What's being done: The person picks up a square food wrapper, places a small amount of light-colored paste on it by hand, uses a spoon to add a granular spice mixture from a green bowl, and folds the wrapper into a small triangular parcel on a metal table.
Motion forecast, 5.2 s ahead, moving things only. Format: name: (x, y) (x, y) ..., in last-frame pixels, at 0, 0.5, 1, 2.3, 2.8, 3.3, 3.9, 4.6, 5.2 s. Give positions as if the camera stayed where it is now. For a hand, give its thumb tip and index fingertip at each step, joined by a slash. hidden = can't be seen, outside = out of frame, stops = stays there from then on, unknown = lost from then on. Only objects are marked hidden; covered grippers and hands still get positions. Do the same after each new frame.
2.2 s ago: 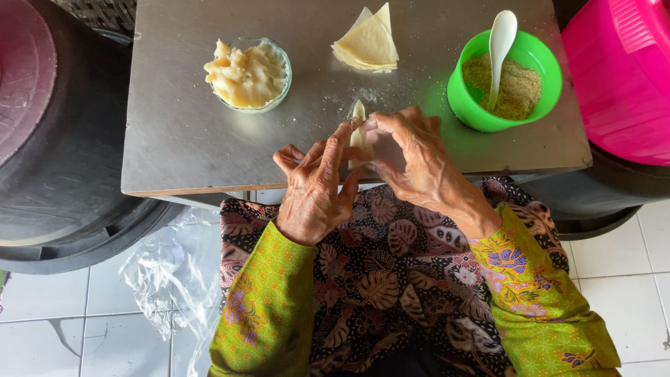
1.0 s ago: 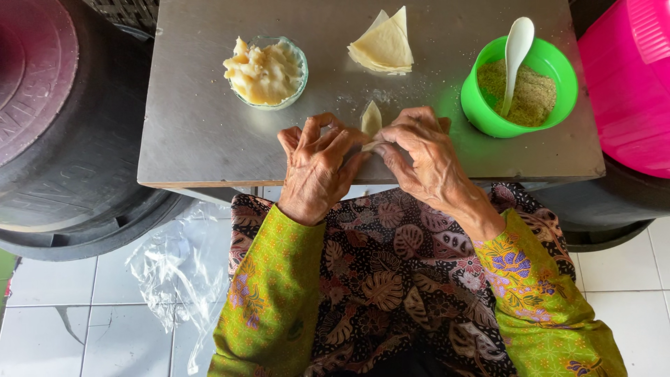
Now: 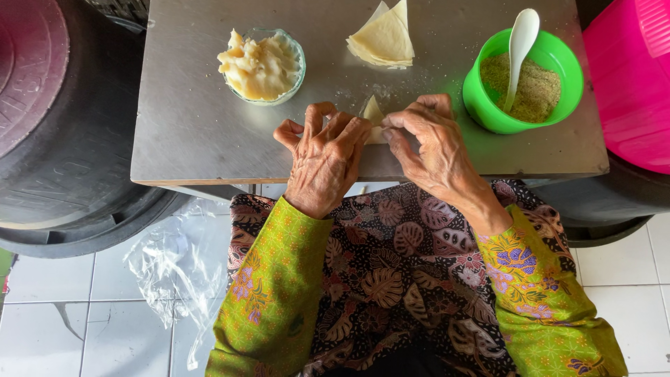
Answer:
thin pale triangular food wrapper: (373, 124) (372, 123) (369, 121) (369, 117) (371, 113) stops
left hand: (362, 136)/(369, 125) (361, 133)/(360, 118) (366, 144)/(365, 132) (359, 127)/(358, 125) (367, 128)/(361, 125) (366, 130)/(366, 116) (356, 126)/(363, 115) (353, 120)/(359, 112) (355, 118)/(359, 106)
right hand: (389, 135)/(389, 125) (386, 137)/(386, 127) (383, 150)/(373, 134) (376, 142)/(380, 124) (380, 131)/(377, 119) (383, 130)/(380, 122) (381, 128)/(382, 114) (382, 121)/(383, 114) (385, 119)/(382, 108)

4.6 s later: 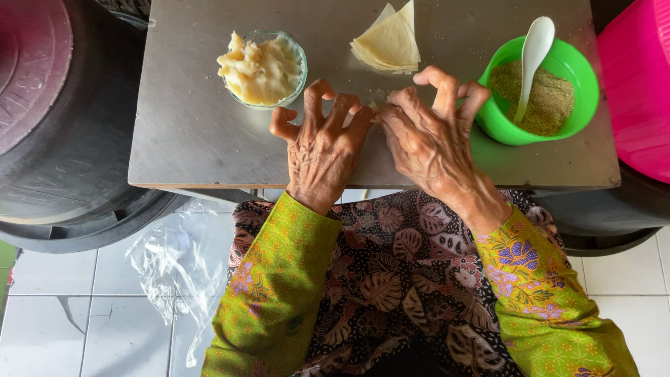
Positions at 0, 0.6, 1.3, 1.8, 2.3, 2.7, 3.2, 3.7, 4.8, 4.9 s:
thin pale triangular food wrapper: (376, 111) (373, 115) (378, 110) (373, 98) (410, 106) (480, 119) hidden hidden hidden hidden
thin pale triangular food wrapper: (388, 41) (388, 41) (388, 41) (388, 41) (388, 41) (388, 41) (388, 41) (367, 27) (385, 128) (385, 133)
left hand: (357, 124)/(363, 115) (359, 122)/(363, 110) (374, 128)/(365, 105) (374, 115)/(361, 81) (396, 121)/(387, 76) (402, 132)/(392, 82) (354, 115)/(313, 68) (322, 111)/(283, 78) (375, 130)/(379, 121) (371, 132)/(376, 118)
right hand: (386, 125)/(388, 118) (390, 122)/(386, 112) (410, 130)/(394, 90) (451, 136)/(431, 99) (442, 133)/(439, 101) (486, 130)/(487, 106) unknown

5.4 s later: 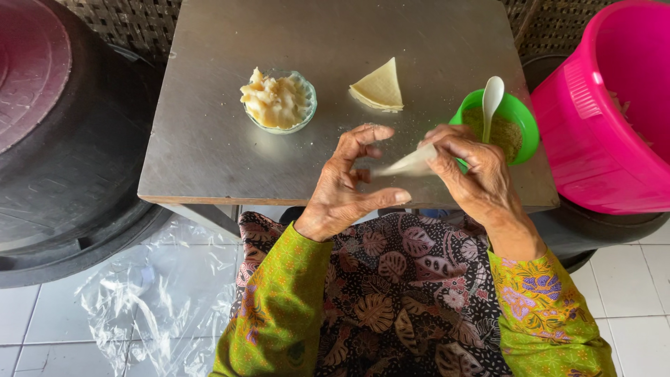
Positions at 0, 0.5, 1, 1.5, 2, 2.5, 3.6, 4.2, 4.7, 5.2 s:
thin pale triangular food wrapper: (410, 163) (403, 166) (400, 175) (398, 169) (387, 152) (400, 145) (364, 147) (363, 161) stops
left hand: (394, 189)/(386, 141) (384, 165)/(399, 162) (379, 160)/(392, 154) (388, 176)/(385, 149) (377, 162)/(371, 143) (395, 187)/(411, 166) (359, 172)/(355, 162) (353, 178)/(342, 151) (289, 146)/(233, 103) (288, 139)/(211, 90)
right hand: (426, 154)/(426, 153) (438, 148)/(422, 138) (415, 163)/(414, 157) (424, 158)/(420, 154) (429, 143)/(434, 127) (418, 145)/(408, 149) (372, 181)/(374, 163) (312, 129)/(301, 109) (311, 132)/(300, 116) (308, 134)/(290, 120)

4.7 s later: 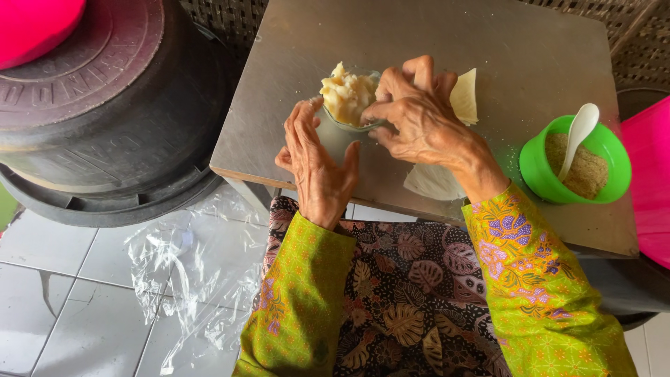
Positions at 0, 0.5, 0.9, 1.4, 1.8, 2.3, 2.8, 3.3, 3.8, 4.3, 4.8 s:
left hand: (356, 152)/(318, 102) (356, 145)/(301, 86) (359, 145)/(303, 88) (433, 210)/(430, 190) (433, 213)/(426, 191) (427, 212)/(423, 192) (429, 213)/(423, 192) (426, 212)/(423, 194) (426, 212)/(420, 197) stops
right hand: (379, 142)/(372, 124) (376, 142)/(362, 126) (384, 150)/(388, 129) (467, 171)/(455, 150) (465, 173)/(448, 146) (469, 168)/(450, 150) (467, 182)/(445, 166) (469, 192)/(443, 177) (480, 188)/(459, 172) (464, 183)/(443, 165) (467, 200)/(440, 180)

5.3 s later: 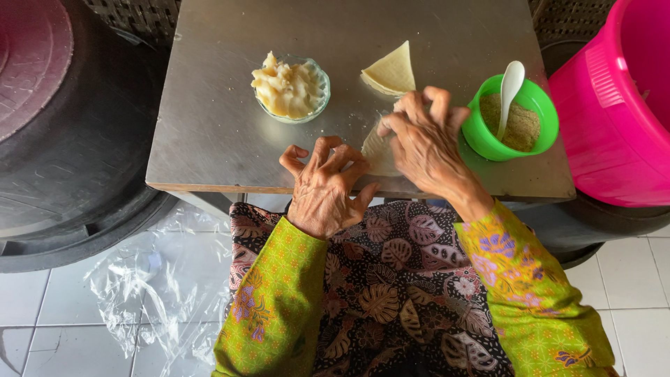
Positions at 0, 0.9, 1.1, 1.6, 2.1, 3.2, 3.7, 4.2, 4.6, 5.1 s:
white plastic spoon: (508, 95) (508, 95) (504, 93) (561, 89) (525, 118) (527, 132) (414, 154) stops
left hand: (372, 188)/(364, 170) (377, 186)/(366, 170) (377, 187)/(367, 169) (374, 185)/(365, 166) (373, 184)/(364, 163) (362, 179)/(347, 142) (365, 179)/(354, 156) (362, 176)/(355, 159) (360, 174)/(356, 159) (357, 170)/(356, 158)
right hand: (400, 140)/(388, 140) (518, 105)/(529, 108) (495, 108)/(508, 112) (553, 100)/(563, 107) (534, 125)/(539, 133) (534, 133)/(530, 127) (423, 155)/(424, 157) (428, 154)/(431, 155) stops

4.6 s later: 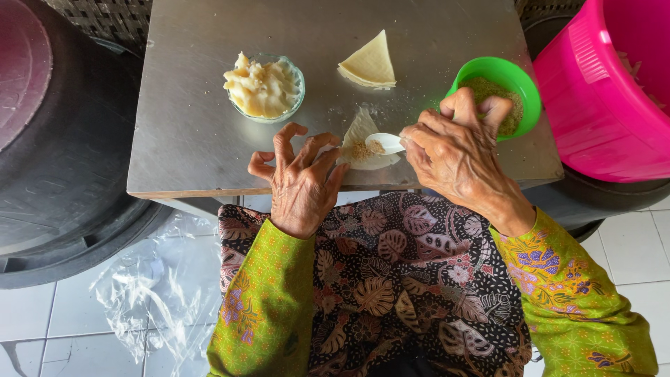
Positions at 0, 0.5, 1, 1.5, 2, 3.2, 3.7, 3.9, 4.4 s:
white plastic spoon: (396, 143) (396, 143) (503, 104) (495, 107) stops
left hand: (345, 168)/(339, 153) (342, 164)/(339, 152) (342, 168)/(340, 151) (345, 164)/(346, 144) (349, 160)/(346, 129) (362, 163)/(368, 127) (363, 170)/(362, 137) (364, 170)/(364, 158) (362, 154)/(364, 147)
right hand: (411, 145)/(411, 143) (411, 146)/(413, 143) (512, 108)/(515, 96) (414, 167)/(415, 159) (388, 162)/(397, 153) (376, 164)/(383, 126) (381, 172)/(375, 158) stops

